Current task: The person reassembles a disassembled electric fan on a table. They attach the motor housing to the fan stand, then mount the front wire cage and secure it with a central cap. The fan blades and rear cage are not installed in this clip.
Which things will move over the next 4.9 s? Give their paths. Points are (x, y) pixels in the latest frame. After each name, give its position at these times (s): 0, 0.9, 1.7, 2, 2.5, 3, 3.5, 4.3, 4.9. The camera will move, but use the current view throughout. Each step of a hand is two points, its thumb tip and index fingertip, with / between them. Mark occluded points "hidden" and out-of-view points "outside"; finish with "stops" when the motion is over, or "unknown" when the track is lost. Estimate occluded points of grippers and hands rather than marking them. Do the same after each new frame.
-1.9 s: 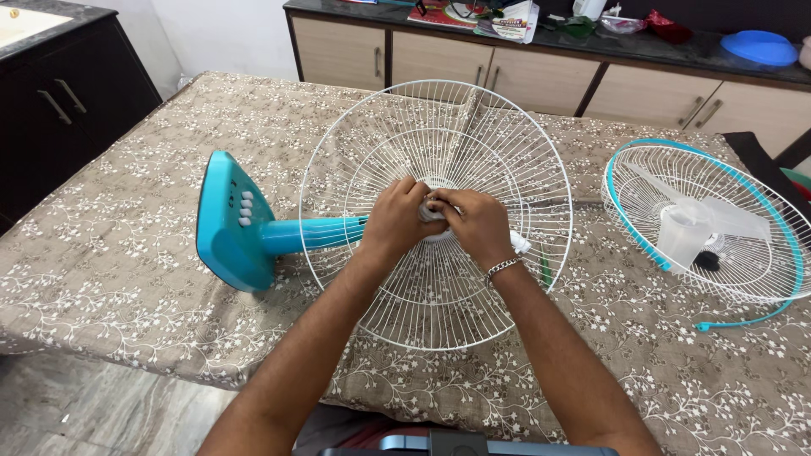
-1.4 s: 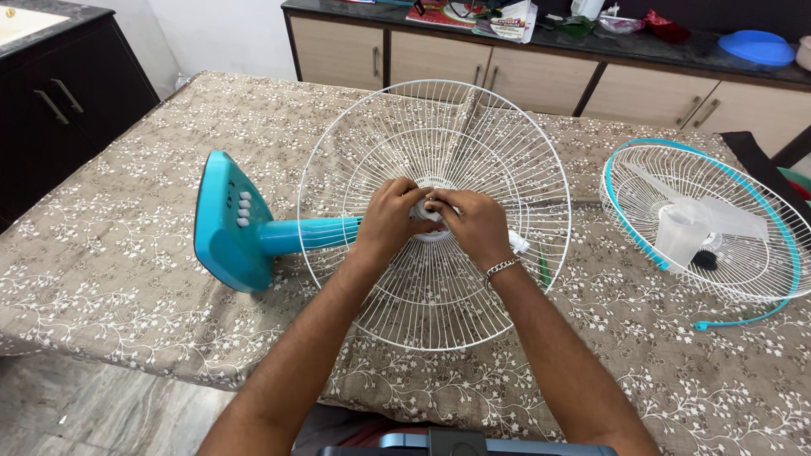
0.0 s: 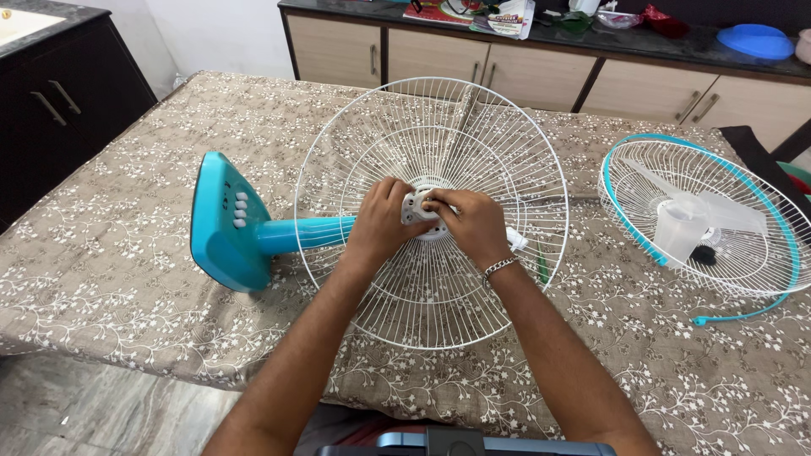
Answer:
left hand: (436, 229)/(411, 192) (439, 225)/(421, 193) (437, 226)/(421, 192) (438, 224)/(419, 194) (438, 237)/(431, 181) (433, 228)/(435, 196) (437, 228)/(419, 195) (433, 223)/(430, 189) (436, 229)/(441, 184)

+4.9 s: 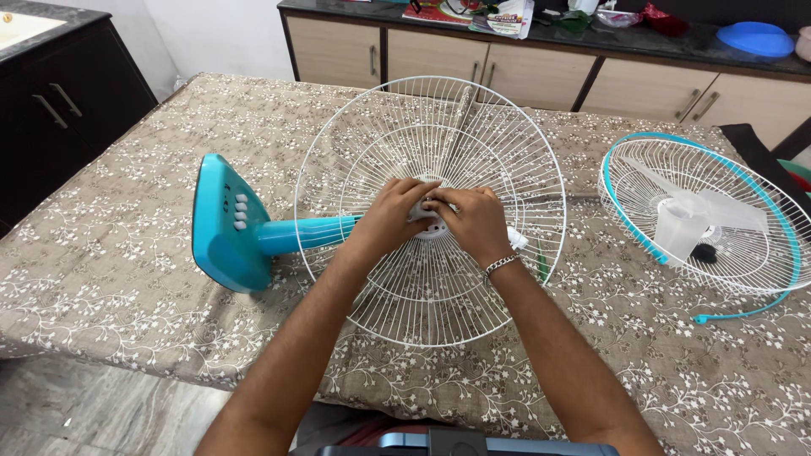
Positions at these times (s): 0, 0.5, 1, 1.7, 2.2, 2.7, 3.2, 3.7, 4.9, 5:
left hand: (436, 227)/(440, 182) (431, 225)/(419, 180) (438, 230)/(423, 194) (432, 228)/(434, 193) (434, 217)/(422, 189) (434, 228)/(438, 187) (438, 220)/(427, 195) (438, 220)/(415, 196) (433, 230)/(423, 177) (435, 235)/(438, 183)

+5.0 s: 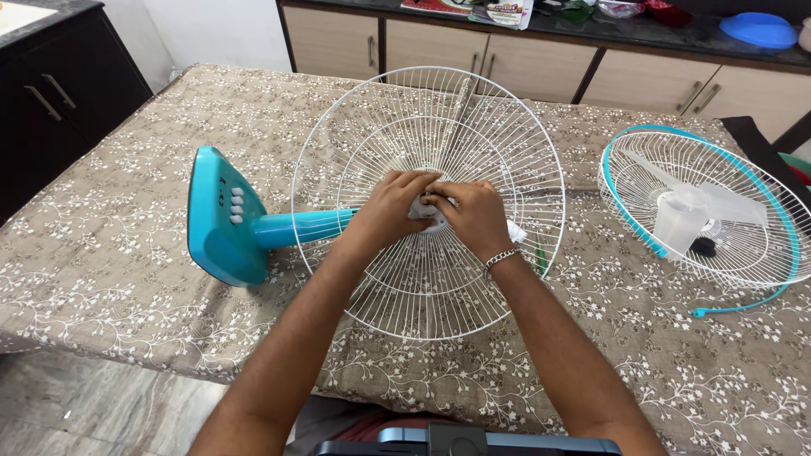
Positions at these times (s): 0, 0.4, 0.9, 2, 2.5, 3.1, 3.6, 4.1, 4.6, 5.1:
left hand: (434, 230)/(438, 177) (436, 227)/(415, 190) (435, 220)/(427, 182) (431, 227)/(434, 178) (437, 216)/(427, 183) (429, 220)/(437, 190) (424, 231)/(441, 189) (428, 226)/(442, 172) (441, 223)/(428, 182) (421, 229)/(444, 168)

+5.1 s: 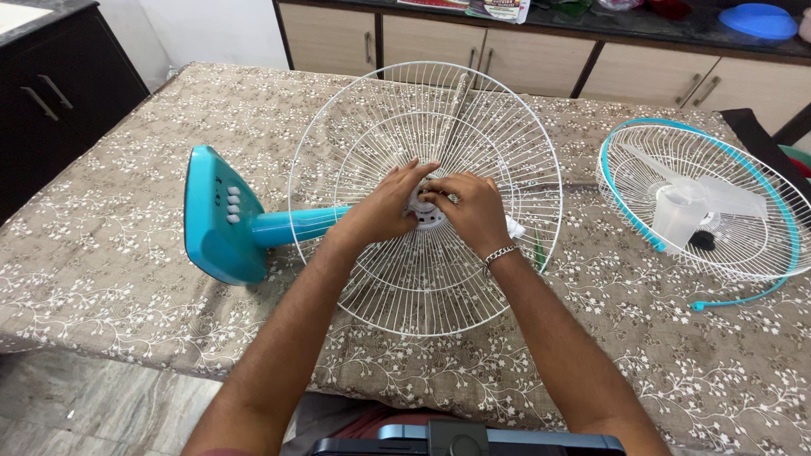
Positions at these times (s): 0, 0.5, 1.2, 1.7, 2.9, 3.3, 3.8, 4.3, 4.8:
left hand: (417, 224)/(439, 162) (445, 218)/(436, 157) (424, 205)/(423, 183) (424, 197)/(427, 184) (422, 194)/(427, 185) stops
right hand: (426, 197)/(428, 191) (429, 195)/(428, 190) (425, 193)/(430, 185) (436, 224)/(454, 203) (412, 209)/(435, 187) (418, 217)/(424, 180) (411, 210)/(433, 197) (424, 213)/(421, 183) (414, 210)/(441, 199)

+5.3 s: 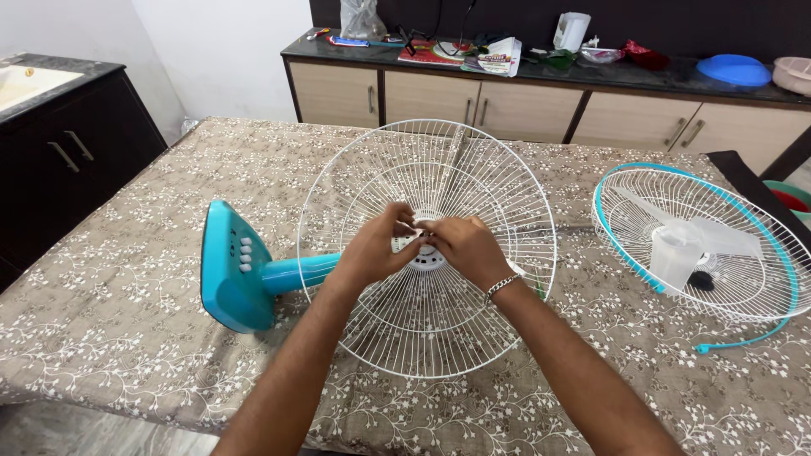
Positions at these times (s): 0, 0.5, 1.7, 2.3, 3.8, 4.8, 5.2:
left hand: (421, 244)/(411, 214) (441, 260)/(421, 226) (430, 254)/(425, 200) (435, 257)/(427, 199) (437, 257)/(429, 204) (433, 255)/(415, 213) (425, 262)/(420, 201)

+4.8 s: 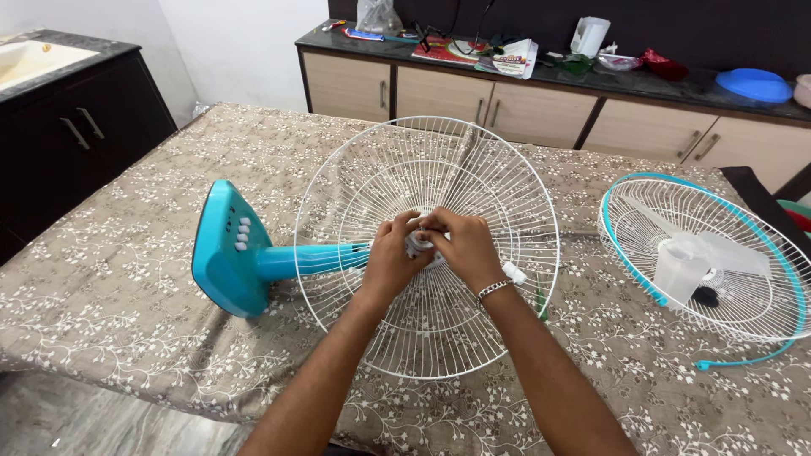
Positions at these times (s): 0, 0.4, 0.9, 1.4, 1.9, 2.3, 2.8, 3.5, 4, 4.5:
left hand: (432, 255)/(416, 211) (423, 261)/(422, 199) (439, 257)/(413, 204) (435, 248)/(414, 208) (424, 261)/(424, 199) (426, 237)/(429, 196) (437, 255)/(411, 212) (415, 251)/(428, 200) (440, 254)/(407, 212) (438, 243)/(407, 212)

